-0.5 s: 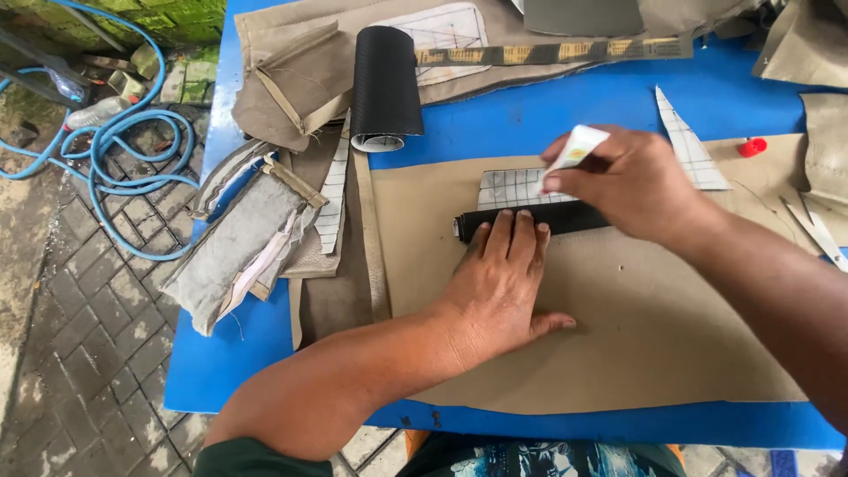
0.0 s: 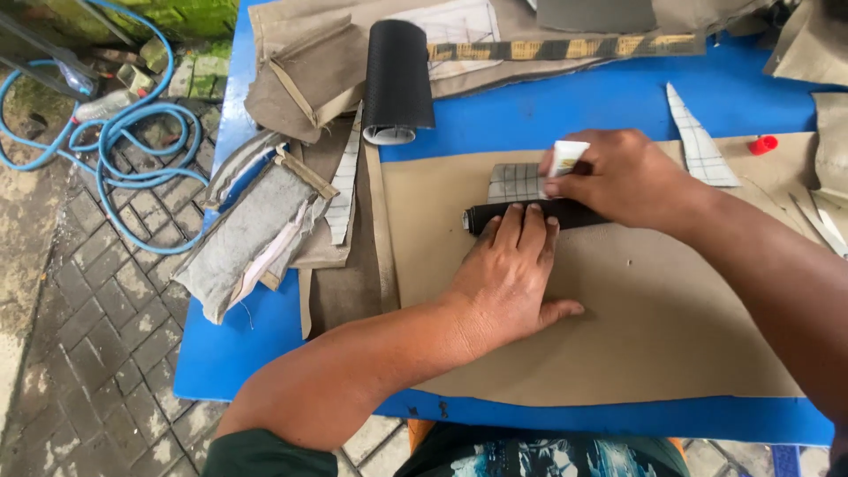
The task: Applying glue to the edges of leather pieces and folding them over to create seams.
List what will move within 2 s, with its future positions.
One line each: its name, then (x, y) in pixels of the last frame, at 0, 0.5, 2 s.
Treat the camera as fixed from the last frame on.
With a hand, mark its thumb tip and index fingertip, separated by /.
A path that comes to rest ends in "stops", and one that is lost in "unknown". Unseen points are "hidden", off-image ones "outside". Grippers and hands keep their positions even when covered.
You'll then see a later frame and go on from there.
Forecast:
small white glue tube: (566, 160) (614, 195) (620, 173)
black leather strip with white grid backing: (547, 211) (565, 207) (577, 189)
left hand: (577, 314)/(549, 222) (523, 240)/(554, 215) (537, 188)/(531, 194)
right hand: (545, 199)/(553, 172) (604, 235)/(594, 198) (616, 209)/(624, 188)

